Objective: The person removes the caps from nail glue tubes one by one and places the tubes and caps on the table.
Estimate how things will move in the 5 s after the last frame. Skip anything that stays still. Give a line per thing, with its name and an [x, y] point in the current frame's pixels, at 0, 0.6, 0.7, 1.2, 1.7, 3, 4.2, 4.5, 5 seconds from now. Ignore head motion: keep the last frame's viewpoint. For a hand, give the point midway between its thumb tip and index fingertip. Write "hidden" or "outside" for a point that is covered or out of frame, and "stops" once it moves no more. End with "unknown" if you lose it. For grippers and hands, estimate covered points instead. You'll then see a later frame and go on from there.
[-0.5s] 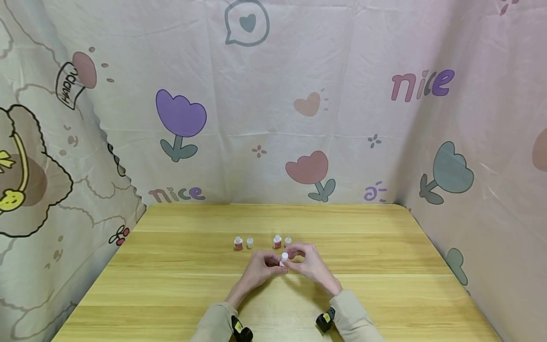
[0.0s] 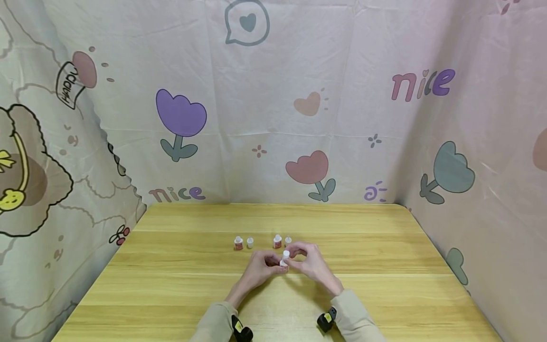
white cap with brush: [286, 255] [287, 253] [287, 253] [287, 252] [288, 252] [293, 247] [302, 243] [303, 242] [307, 245]
right hand: [279, 260] [279, 259] [279, 258] [280, 256] [281, 256] [287, 251] [297, 246] [300, 246] [304, 247]

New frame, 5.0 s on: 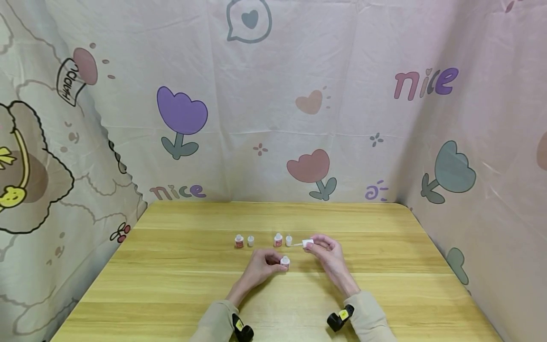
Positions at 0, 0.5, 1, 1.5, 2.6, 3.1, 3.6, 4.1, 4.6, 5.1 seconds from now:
pink nail glue bottle: [285, 263] [285, 263] [285, 263] [288, 261] [306, 254] [311, 249] [313, 245] stops
white cap with brush: [308, 244] [308, 247] [309, 248] [312, 248] [322, 246] [323, 246] stops
left hand: [282, 269] [282, 269] [282, 269] [285, 268] [304, 258] [309, 253] [311, 249] stops
right hand: [305, 246] [303, 250] [302, 250] [306, 251] [316, 251] [318, 250] stops

